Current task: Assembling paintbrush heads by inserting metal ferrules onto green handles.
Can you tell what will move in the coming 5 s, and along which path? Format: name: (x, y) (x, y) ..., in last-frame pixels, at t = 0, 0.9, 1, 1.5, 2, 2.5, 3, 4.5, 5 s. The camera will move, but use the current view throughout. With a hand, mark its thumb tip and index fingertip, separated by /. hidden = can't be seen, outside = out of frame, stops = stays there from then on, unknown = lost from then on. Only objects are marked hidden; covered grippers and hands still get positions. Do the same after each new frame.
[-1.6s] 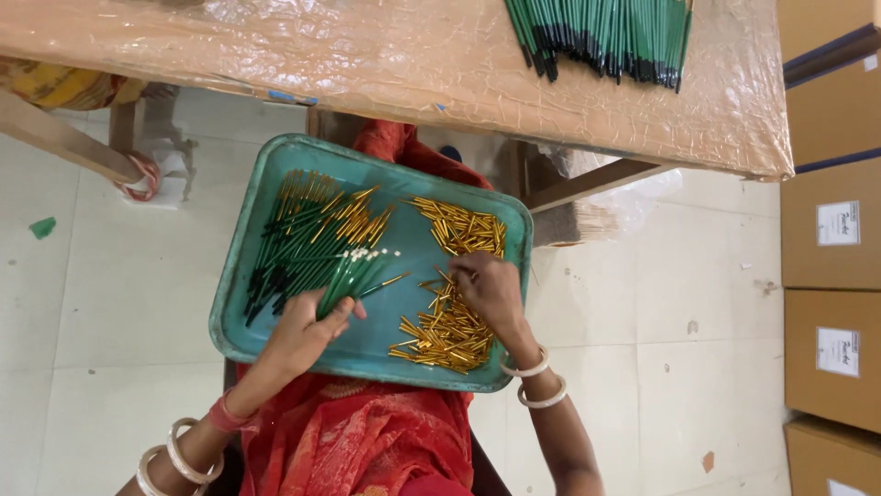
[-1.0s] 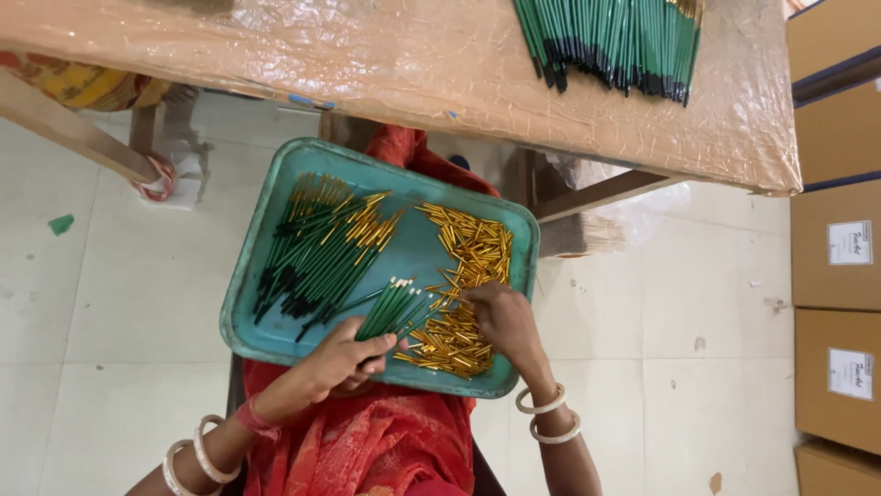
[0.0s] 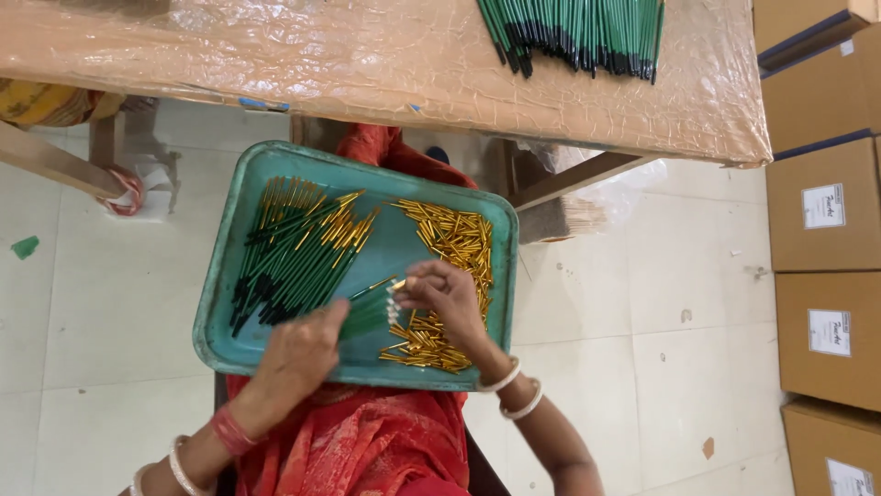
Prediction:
bunch of green brush handles: (361, 317) (375, 302) (379, 303) (379, 304) (361, 299) (353, 300) (367, 310) (372, 308) (374, 310)
gold ferrule brush head: hidden (441, 273) (442, 277) (439, 283) (407, 278) hidden hidden hidden hidden
left hand: (325, 326)/(338, 304) (379, 323)/(388, 331) (380, 322)/(385, 330) (359, 331)/(376, 326) (326, 322)/(337, 291) (343, 322)/(352, 329) (347, 335)/(358, 339) (377, 325)/(379, 343) (376, 330)/(373, 352)
right hand: (417, 275)/(415, 268) (453, 279)/(450, 268) (458, 279)/(457, 268) (453, 276)/(448, 269) (419, 275)/(416, 263) (438, 289)/(438, 282) (442, 278)/(436, 273) (438, 270)/(441, 269) (436, 274)/(439, 274)

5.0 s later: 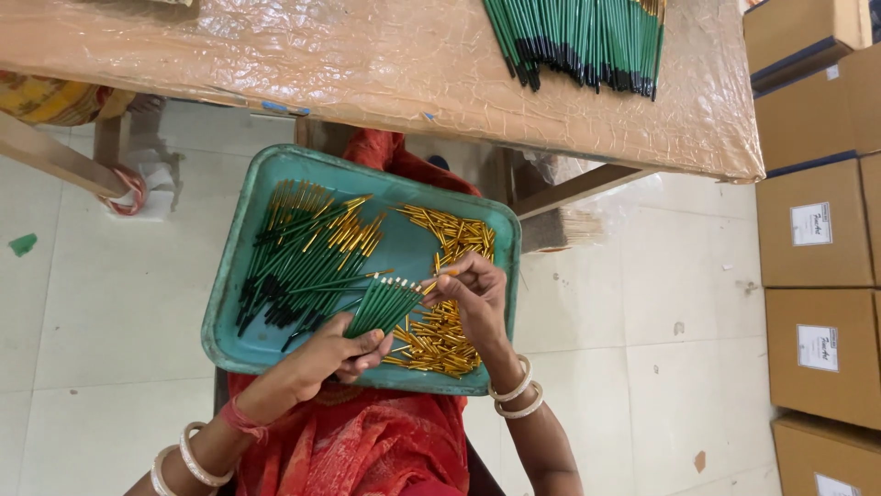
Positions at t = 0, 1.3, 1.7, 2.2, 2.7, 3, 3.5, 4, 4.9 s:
bunch of green brush handles: (380, 310) (331, 257) (370, 314) (375, 305) (379, 318) (356, 294) (329, 279) (377, 306) (383, 319)
gold ferrule brush head: hidden hidden hidden (446, 277) (428, 296) (400, 260) hidden hidden hidden
left hand: (382, 329)/(379, 351) (336, 286)/(351, 281) (360, 326)/(365, 335) (373, 325)/(379, 343) (374, 340)/(380, 352) (325, 318)/(335, 301) (324, 293)/(327, 287) (374, 325)/(385, 334) (377, 340)/(387, 353)
right hand: (442, 275)/(445, 275) (397, 278)/(397, 268) (434, 317)/(432, 312) (458, 283)/(453, 278) (441, 281)/(434, 282) (421, 276)/(417, 262) (434, 321)/(426, 313) (441, 296)/(438, 286) (452, 281)/(442, 285)

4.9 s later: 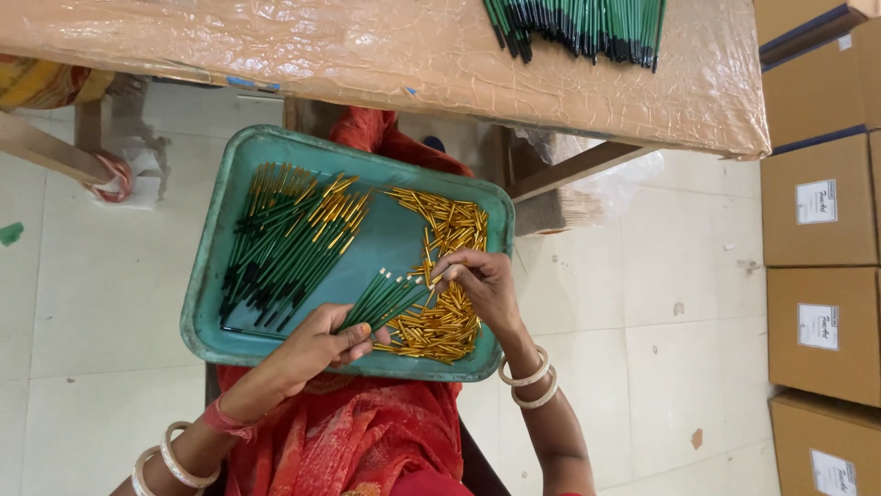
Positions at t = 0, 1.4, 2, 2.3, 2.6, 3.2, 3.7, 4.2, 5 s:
bunch of green brush handles: (377, 304) (382, 301) (375, 299) (325, 276) (327, 275) (378, 298) (382, 305) (348, 281) (365, 281)
gold ferrule brush head: hidden (446, 269) (417, 280) hidden hidden hidden hidden hidden hidden
gold ferrule brush head: hidden hidden hidden hidden hidden (435, 270) (430, 276) (387, 267) hidden
left hand: (371, 326)/(381, 339) (379, 320)/(385, 335) (360, 319)/(366, 318) (297, 296)/(302, 287) (321, 293)/(324, 272) (373, 312)/(386, 329) (376, 319)/(385, 339) (326, 309)/(328, 295) (365, 295)/(382, 293)
right hand: (447, 265)/(437, 270) (456, 265)/(452, 258) (430, 272)/(429, 267) (422, 287)/(414, 277) (428, 298)/(423, 290) (450, 261)/(442, 260) (445, 263)/(438, 261) (407, 266)/(406, 249) (450, 292)/(443, 283)

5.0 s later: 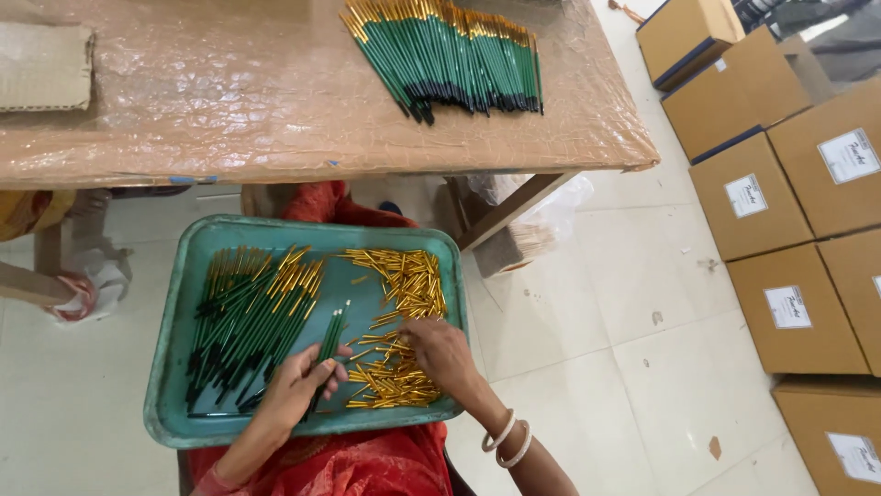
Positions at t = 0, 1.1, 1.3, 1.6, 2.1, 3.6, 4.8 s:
bunch of green brush handles: (328, 346) (350, 365) (341, 361) (299, 356) (334, 333) hidden (362, 381)
left hand: (330, 359)/(347, 354) (343, 382)/(354, 395) (334, 379)/(341, 378) (275, 368)/(275, 367) (322, 350)/(342, 347) (306, 372)/(305, 367) (353, 387)/(365, 406)
right hand: (410, 339)/(402, 332) (399, 322)/(391, 318) (382, 328)/(374, 322) (390, 317)/(385, 302) (416, 347)/(415, 341) (387, 341)/(390, 327) (405, 343)/(392, 337)

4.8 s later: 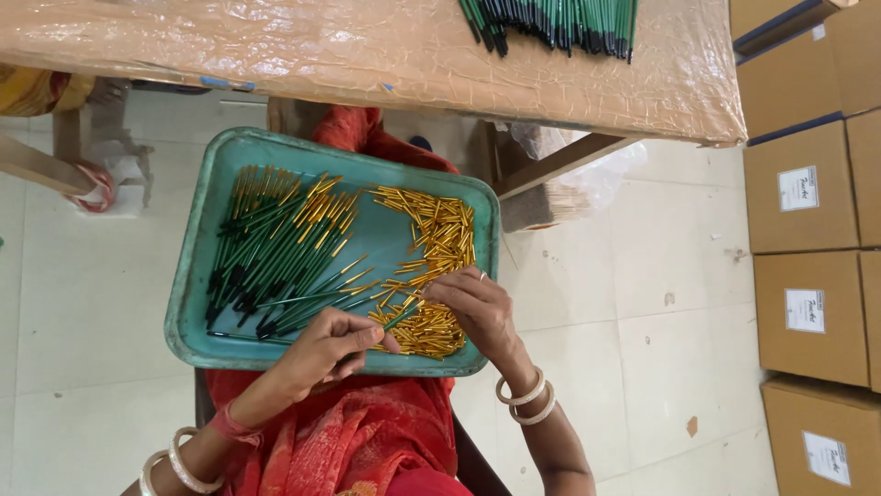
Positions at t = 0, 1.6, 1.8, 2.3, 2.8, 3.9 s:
pile of green paintbrushes with gold ferrules: (275, 248) (283, 245) (288, 244) (286, 250) (297, 242) (279, 235)
left hand: (381, 330)/(389, 350) (277, 234)/(259, 204) (279, 227)/(248, 194) (318, 269)/(273, 221) (300, 269)/(278, 212) (300, 244)/(292, 231)
right hand: (440, 296)/(429, 288) (561, 442)/(563, 433) (430, 381)/(431, 359) (328, 273)/(323, 266) (316, 330)/(323, 314) (390, 190)/(396, 185)

